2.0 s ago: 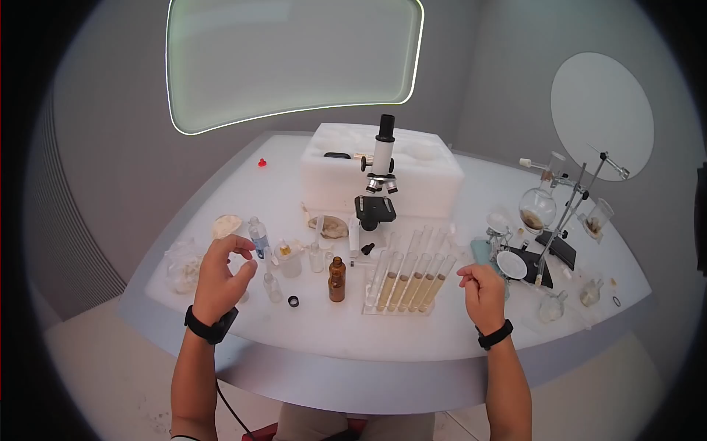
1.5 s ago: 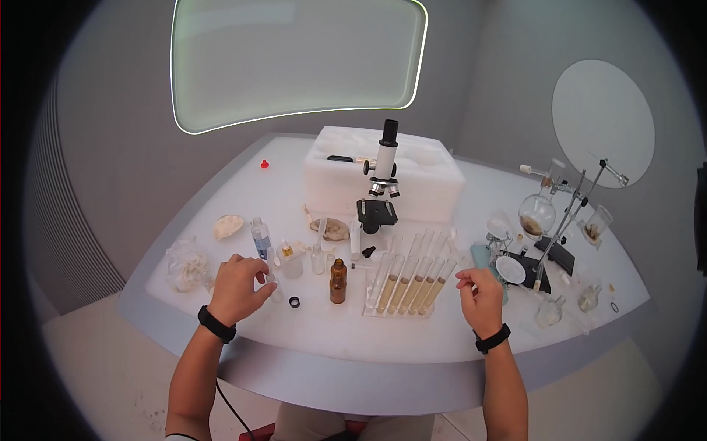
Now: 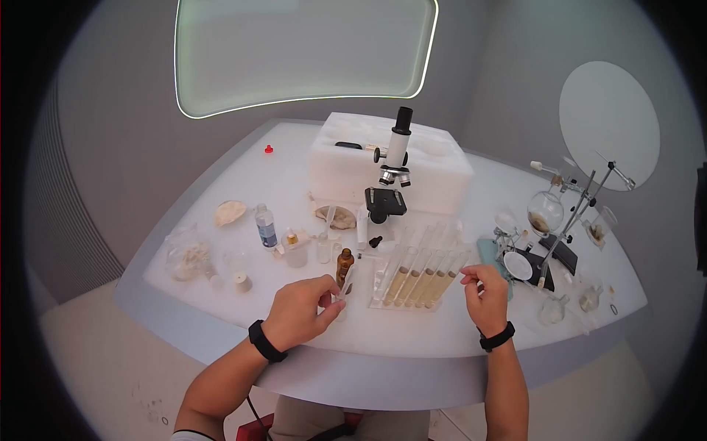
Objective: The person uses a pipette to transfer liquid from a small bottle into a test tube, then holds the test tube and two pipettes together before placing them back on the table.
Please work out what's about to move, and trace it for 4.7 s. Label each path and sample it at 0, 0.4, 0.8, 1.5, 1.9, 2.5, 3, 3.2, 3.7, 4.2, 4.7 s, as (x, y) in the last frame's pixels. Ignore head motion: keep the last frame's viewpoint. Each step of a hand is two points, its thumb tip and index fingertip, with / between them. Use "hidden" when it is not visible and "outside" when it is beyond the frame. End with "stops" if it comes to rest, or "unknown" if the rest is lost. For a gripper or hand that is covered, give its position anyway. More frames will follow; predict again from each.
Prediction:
left hand: (340, 304)/(332, 297) (340, 306)/(332, 297) (340, 308)/(333, 296) (342, 314)/(332, 297) stops
right hand: (473, 281)/(466, 273) (475, 281)/(466, 272) (473, 281)/(467, 273) (477, 268)/(475, 258) (360, 291)/(364, 266) (356, 286)/(361, 282) (356, 287)/(359, 281) (354, 288)/(359, 284) stops

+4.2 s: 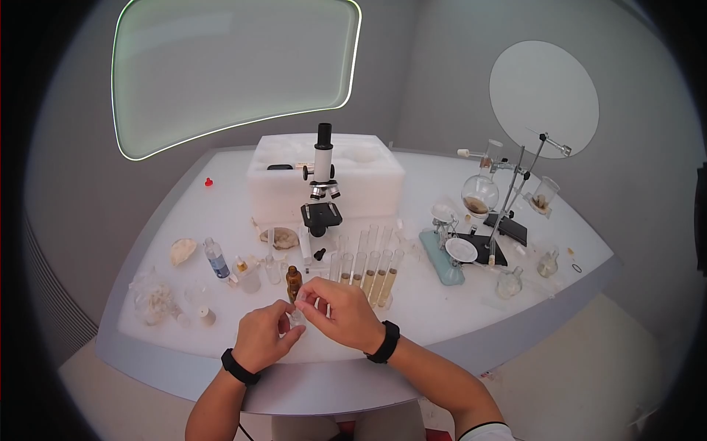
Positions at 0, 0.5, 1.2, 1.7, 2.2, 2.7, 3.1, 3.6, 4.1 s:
clear plastic pipette: (299, 308) (299, 307) (333, 271) (396, 213) (392, 210) (397, 213) (378, 223) (352, 245) (350, 248)
right hand: (302, 304)/(306, 299) (300, 303)/(306, 300) (350, 256)/(354, 253) (422, 186)/(423, 189) (423, 180)/(424, 184) (426, 184)/(427, 187) (390, 198)/(395, 202) (362, 220)/(369, 224) (358, 222)/(366, 225)

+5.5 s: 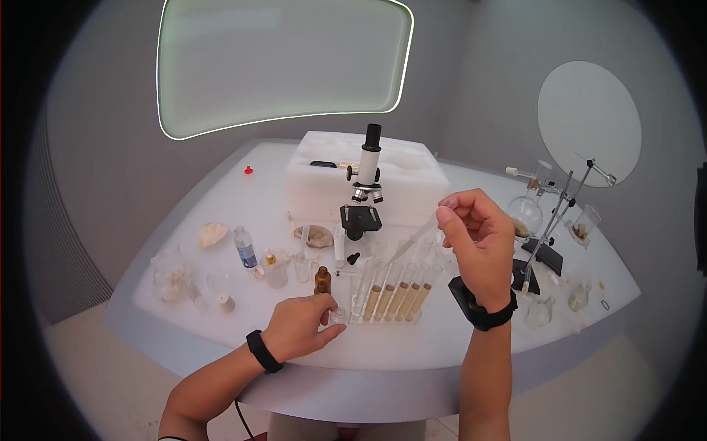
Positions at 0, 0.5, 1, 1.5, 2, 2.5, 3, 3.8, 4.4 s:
clear plastic pipette: (419, 234) (351, 278) (323, 289) (320, 293) (455, 220) (409, 240) (386, 261) (384, 262) (400, 242)
right hand: (442, 211)/(445, 210) (368, 262)/(376, 254) (332, 275)/(339, 270) (327, 277)/(334, 277) (489, 201)/(488, 202) (426, 217)/(431, 220) (398, 236)/(406, 240) (395, 238)/(403, 240) (417, 217)/(423, 220)

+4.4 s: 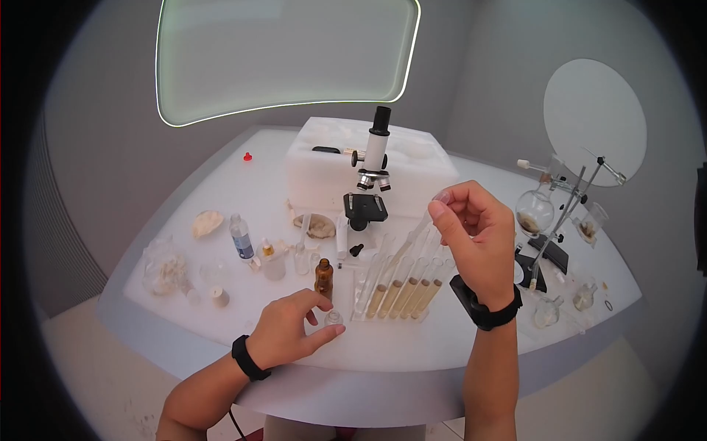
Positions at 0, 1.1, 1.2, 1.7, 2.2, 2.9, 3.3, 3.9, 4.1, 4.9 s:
clear plastic pipette: (415, 234) (342, 282) (339, 287) (332, 295) (415, 237) (426, 233) (395, 254) (389, 265) (389, 265) (397, 249)
left hand: (338, 330)/(327, 311) (308, 281)/(337, 302) (306, 281)/(337, 302) (306, 280)/(337, 304) (307, 280)/(339, 304) (307, 280)/(341, 308) (304, 280)/(333, 299) (306, 280)/(334, 301) (310, 282)/(338, 304) (303, 315)/(318, 300)
right hand: (435, 206)/(440, 209) (349, 265)/(359, 259) (345, 269)/(354, 263) (335, 272)/(340, 271) (439, 219)/(443, 215) (451, 207)/(455, 207) (404, 230)/(420, 236) (400, 235)/(423, 248) (400, 235)/(423, 248) (407, 226)/(428, 233)

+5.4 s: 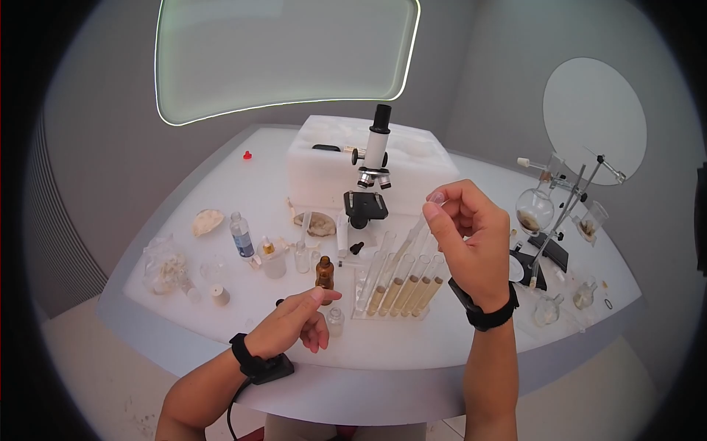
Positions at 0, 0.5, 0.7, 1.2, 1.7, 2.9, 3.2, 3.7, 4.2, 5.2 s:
clear plastic pipette: (414, 235) (440, 221) (396, 248) (339, 281) (335, 289) (396, 254) (390, 259) (383, 265) (383, 265) (402, 242)
right hand: (430, 206)/(437, 208) (480, 195)/(482, 195) (429, 220)/(433, 216) (343, 263)/(350, 257) (341, 264)/(348, 263) (409, 224)/(424, 230) (398, 235)/(420, 244) (395, 237)/(415, 252) (392, 237)/(418, 249) (415, 214)/(422, 213)

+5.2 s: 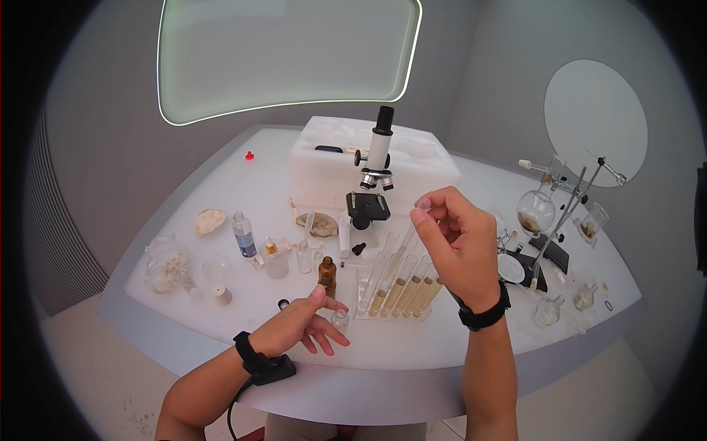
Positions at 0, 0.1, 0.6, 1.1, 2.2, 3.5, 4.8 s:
clear plastic pipette: (405, 243) (413, 236) (427, 227) (424, 229) (371, 270) (334, 292) (467, 214)
right hand: (418, 215)/(425, 214) (427, 209)/(433, 210) (450, 206)/(456, 205) (448, 205)/(453, 205) (391, 247)/(399, 235) (336, 272)/(345, 270) (507, 189)/(506, 192)

